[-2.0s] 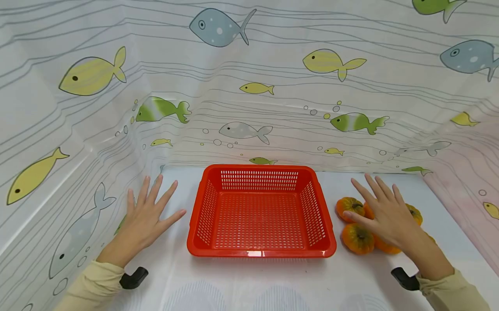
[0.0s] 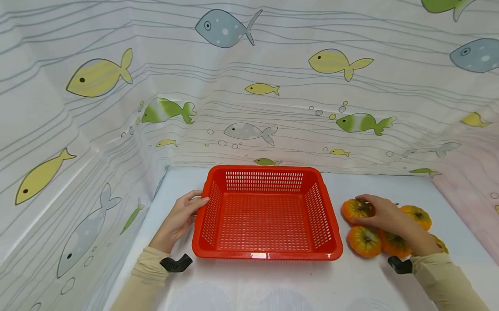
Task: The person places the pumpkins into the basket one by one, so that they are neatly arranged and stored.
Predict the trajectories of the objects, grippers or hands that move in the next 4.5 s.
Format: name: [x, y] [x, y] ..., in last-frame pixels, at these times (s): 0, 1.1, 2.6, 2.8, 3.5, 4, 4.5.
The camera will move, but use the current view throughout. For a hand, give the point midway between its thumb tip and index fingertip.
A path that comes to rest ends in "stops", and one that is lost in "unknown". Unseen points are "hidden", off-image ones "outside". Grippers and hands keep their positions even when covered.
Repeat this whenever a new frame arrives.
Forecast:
small orange pumpkin: [356, 212] [355, 200] [297, 187] [289, 188] [258, 189] [244, 194] [238, 197]
right hand: [348, 211] [351, 199] [291, 189] [282, 189] [250, 189] [236, 196] [231, 198]

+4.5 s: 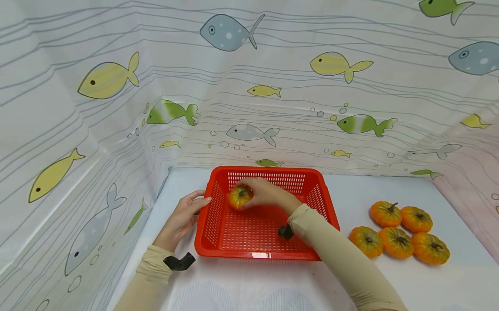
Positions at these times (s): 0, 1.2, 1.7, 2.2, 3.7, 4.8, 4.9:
right hand: [233, 198] [233, 199] [233, 199] [234, 195] [278, 184] [357, 200] [364, 202]

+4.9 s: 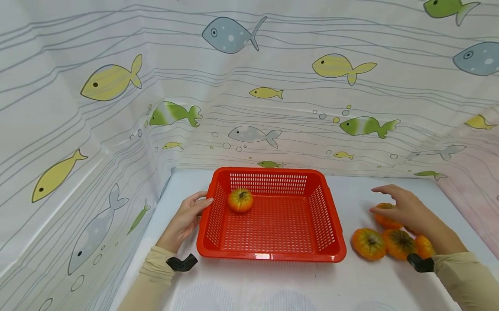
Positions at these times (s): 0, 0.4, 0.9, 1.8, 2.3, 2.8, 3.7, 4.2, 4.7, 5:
small orange pumpkin: [388, 216] [388, 216] [388, 215] [386, 211] [378, 206] [371, 199] [338, 184] [319, 182] [302, 183] [293, 185]
right hand: [366, 202] [380, 209] [382, 214] [378, 209] [372, 205] [365, 197] [333, 183] [313, 181] [296, 184] [286, 185]

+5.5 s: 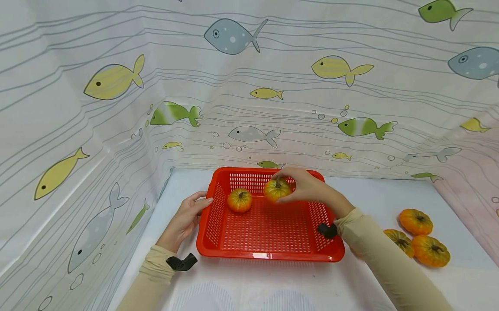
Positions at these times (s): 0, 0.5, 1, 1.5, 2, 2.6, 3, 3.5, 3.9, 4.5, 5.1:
small orange pumpkin: [278, 191] [269, 198] [266, 200] stops
right hand: [270, 192] [260, 199] [258, 201] [258, 203] [257, 202] [257, 200] [258, 198] [260, 192] [269, 186] [290, 179] [317, 182]

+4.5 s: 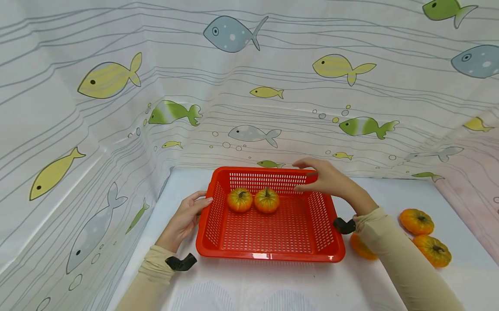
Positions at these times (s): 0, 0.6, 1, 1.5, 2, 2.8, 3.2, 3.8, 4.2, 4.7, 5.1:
small orange pumpkin: [417, 222] [417, 222] [417, 222] [417, 222] [417, 222] [417, 222] [416, 222] [416, 221] [412, 219] [407, 212] [398, 207]
right hand: [290, 178] [317, 181] [341, 183] [370, 188] [389, 198] [403, 214] [405, 218] [406, 219] [408, 217] [404, 210] [392, 204]

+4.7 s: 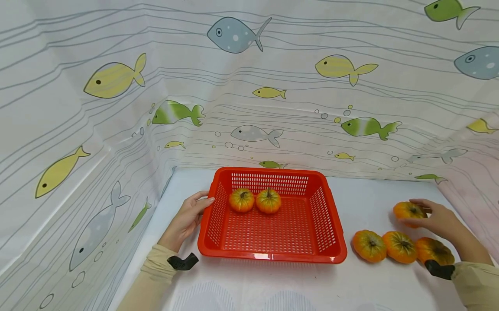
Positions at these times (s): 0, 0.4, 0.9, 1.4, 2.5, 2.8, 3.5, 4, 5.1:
small orange pumpkin: [409, 213] [400, 208] [382, 200] [367, 193] [337, 184] [328, 184] [304, 186] [295, 188] [292, 200]
right hand: [406, 212] [394, 206] [373, 199] [359, 193] [329, 185] [320, 185] [296, 188] [287, 189] [283, 202]

